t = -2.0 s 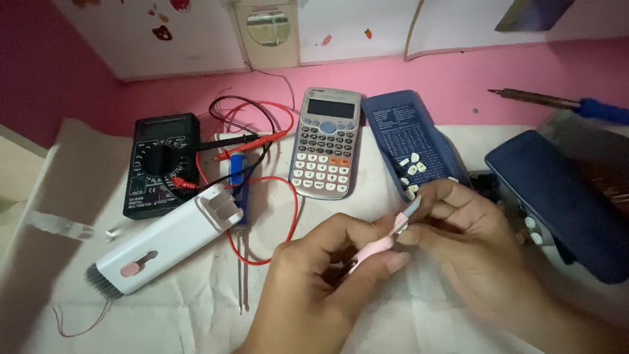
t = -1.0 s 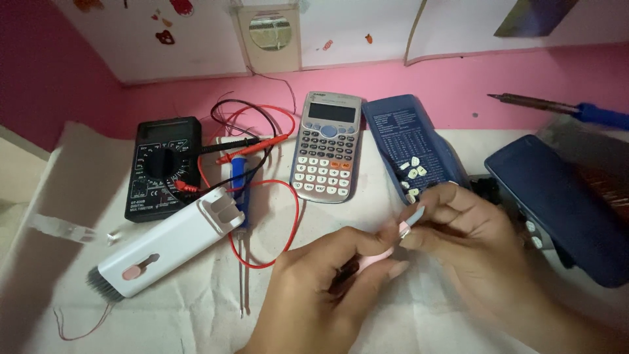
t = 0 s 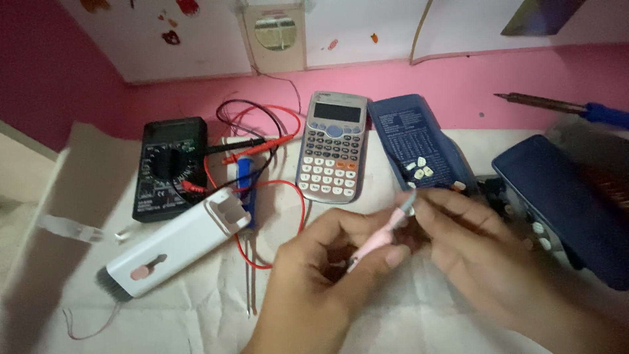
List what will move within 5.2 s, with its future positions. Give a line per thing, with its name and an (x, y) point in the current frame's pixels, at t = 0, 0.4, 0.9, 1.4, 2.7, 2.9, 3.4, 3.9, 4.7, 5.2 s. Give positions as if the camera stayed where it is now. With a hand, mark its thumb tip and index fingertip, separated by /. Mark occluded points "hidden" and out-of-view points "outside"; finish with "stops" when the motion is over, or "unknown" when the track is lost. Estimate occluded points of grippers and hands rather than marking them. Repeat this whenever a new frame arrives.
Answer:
pink cleaning pen with grey tip: (384, 234) (389, 237) (389, 241) (391, 242) (392, 253) (391, 250) (381, 236) (393, 245) stops
white calculator key marked 5: (412, 211) (408, 227) (409, 231) (408, 235) (413, 241) (420, 230) (417, 222) (418, 236) (411, 232) (411, 228)
left hand: (403, 255)/(397, 233) (408, 259)/(404, 227) (410, 262)/(410, 210) (413, 269)/(411, 213) (408, 276)/(410, 228) (407, 273)/(409, 225) (403, 259)/(401, 208) (411, 271)/(414, 215) (407, 265)/(407, 213) (410, 269)/(409, 213)
right hand: (423, 208)/(397, 200) (418, 231)/(411, 227) (420, 236)/(416, 220) (405, 246)/(403, 201) (410, 249)/(402, 201) (415, 238)/(411, 190) (419, 234)/(418, 218) (408, 254)/(437, 245) (409, 246)/(405, 226) (410, 241)/(417, 230)

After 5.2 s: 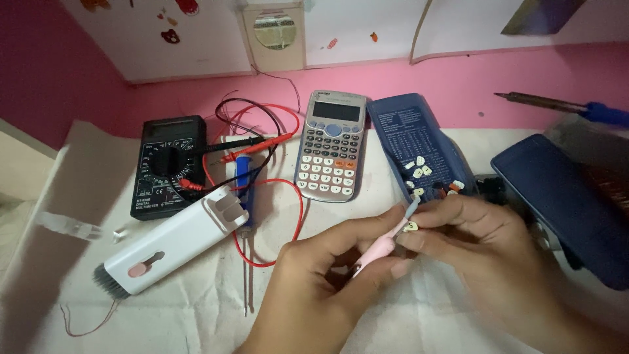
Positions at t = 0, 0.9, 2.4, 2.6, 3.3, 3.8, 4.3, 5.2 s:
pink cleaning pen with grey tip: (387, 242) (395, 252) (399, 256) (395, 254) (398, 256) (399, 257) (392, 245) (386, 246)
white calculator key marked 5: (410, 227) (417, 240) hidden hidden hidden hidden hidden (407, 231)
left hand: (408, 267)/(408, 211) (412, 274)/(417, 224) (413, 272)/(404, 262) (408, 270)/(404, 259) (407, 276)/(407, 259) (411, 278)/(411, 261) (406, 270)/(401, 247) (402, 265)/(397, 247)
right hand: (409, 240)/(416, 229) (405, 254)/(410, 231) (416, 251)/(415, 211) (410, 255)/(416, 217) (411, 257)/(418, 217) (409, 256)/(418, 216) (411, 237)/(405, 223) (409, 241)/(406, 206)

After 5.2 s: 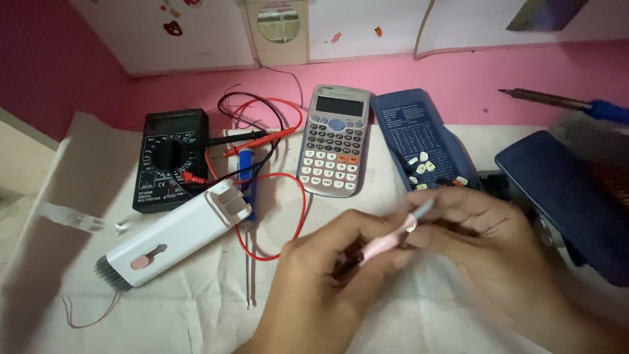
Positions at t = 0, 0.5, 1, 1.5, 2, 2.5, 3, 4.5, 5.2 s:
pink cleaning pen with grey tip: (392, 239) (399, 244) (396, 240) (396, 241) (400, 245) (405, 248) (401, 243) (362, 215) (358, 217)
white calculator key marked 5: (411, 225) (412, 230) (413, 234) (426, 220) (422, 232) hidden hidden (419, 193) hidden
left hand: (408, 258)/(403, 240) (416, 267)/(414, 238) (413, 260)/(410, 242) (411, 263)/(411, 239) (418, 265)/(414, 240) (421, 271)/(417, 237) (417, 268)/(413, 238) (384, 230)/(376, 208) (375, 230)/(368, 204)
right hand: (414, 236)/(411, 200) (412, 242)/(405, 209) (409, 253)/(422, 233) (427, 233)/(423, 194) (425, 243)/(431, 226) (421, 251)/(419, 224) (419, 239)/(417, 211) (428, 201)/(422, 190) (520, 191)/(507, 194)

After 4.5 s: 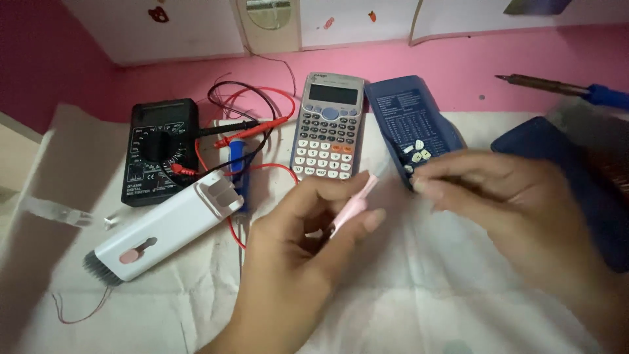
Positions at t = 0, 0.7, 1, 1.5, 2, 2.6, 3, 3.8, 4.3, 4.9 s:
pink cleaning pen with grey tip: (356, 205) (351, 207) (349, 206) (360, 207) (363, 207) (342, 192) (350, 192) (357, 207) (349, 205) (355, 210)
white calculator key: hidden hidden hidden (524, 222) (490, 201) (439, 170) (407, 187) (380, 200) stops
left hand: (378, 220)/(369, 198) (369, 220)/(362, 194) (367, 222)/(358, 196) (378, 220)/(369, 197) (381, 220)/(373, 196) (358, 200)/(346, 174) (362, 204)/(359, 181) (375, 222)/(368, 193) (366, 215)/(365, 193) (374, 224)/(367, 197)
right hand: (423, 190)/(417, 179) (516, 178)/(504, 181) (532, 202)/(528, 199) (530, 225)/(522, 208) (527, 217)/(528, 216) (444, 187)/(427, 171) (410, 199)/(398, 190) (394, 211)/(363, 190) (386, 211)/(359, 196) (386, 209)/(361, 194)

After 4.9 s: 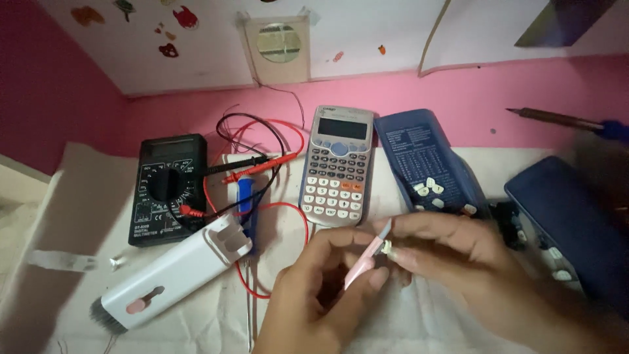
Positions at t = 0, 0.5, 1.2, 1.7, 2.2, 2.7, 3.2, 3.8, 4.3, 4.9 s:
pink cleaning pen with grey tip: (367, 260) (365, 256) (371, 263) (375, 263) (381, 267) (381, 269) (381, 268) (372, 261) (375, 264) (390, 278)
white calculator key: (386, 247) (402, 244) (393, 242) (397, 249) (405, 245) (406, 245) (405, 242) (408, 233) (400, 249) (409, 255)
left hand: (387, 277)/(379, 246) (383, 270)/(381, 233) (393, 281)/(388, 238) (394, 284)/(393, 234) (401, 295)/(401, 236) (401, 296)/(399, 237) (401, 292)/(400, 237) (391, 284)/(386, 232) (394, 285)/(390, 231) (404, 301)/(407, 252)
right hand: (397, 256)/(371, 237) (401, 256)/(390, 237) (392, 255)/(376, 240) (396, 259)/(389, 244) (400, 259)/(396, 225) (403, 257)/(405, 221) (401, 256)/(402, 236) (412, 246)/(410, 234) (401, 262)/(397, 241) (402, 267)/(395, 251)

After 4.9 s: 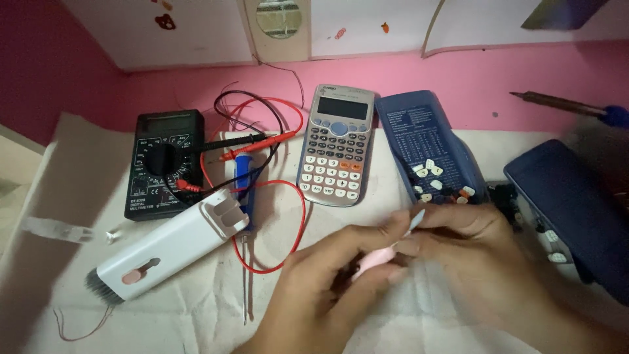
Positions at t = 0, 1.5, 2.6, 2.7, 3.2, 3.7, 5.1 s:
pink cleaning pen with grey tip: (387, 252) (379, 249) (385, 249) (385, 249) (387, 254) (386, 254) (375, 245)
left hand: (400, 274)/(405, 227) (390, 269)/(403, 216) (389, 269)/(403, 213) (389, 269)/(402, 213) (389, 272)/(403, 217) (387, 274)/(399, 216) (391, 271)/(387, 210)
right hand: (400, 247)/(393, 231) (405, 250)/(415, 235) (403, 247)/(406, 208) (397, 252)/(399, 213) (402, 257)/(399, 216) (399, 253)/(400, 213) (405, 240)/(390, 226)

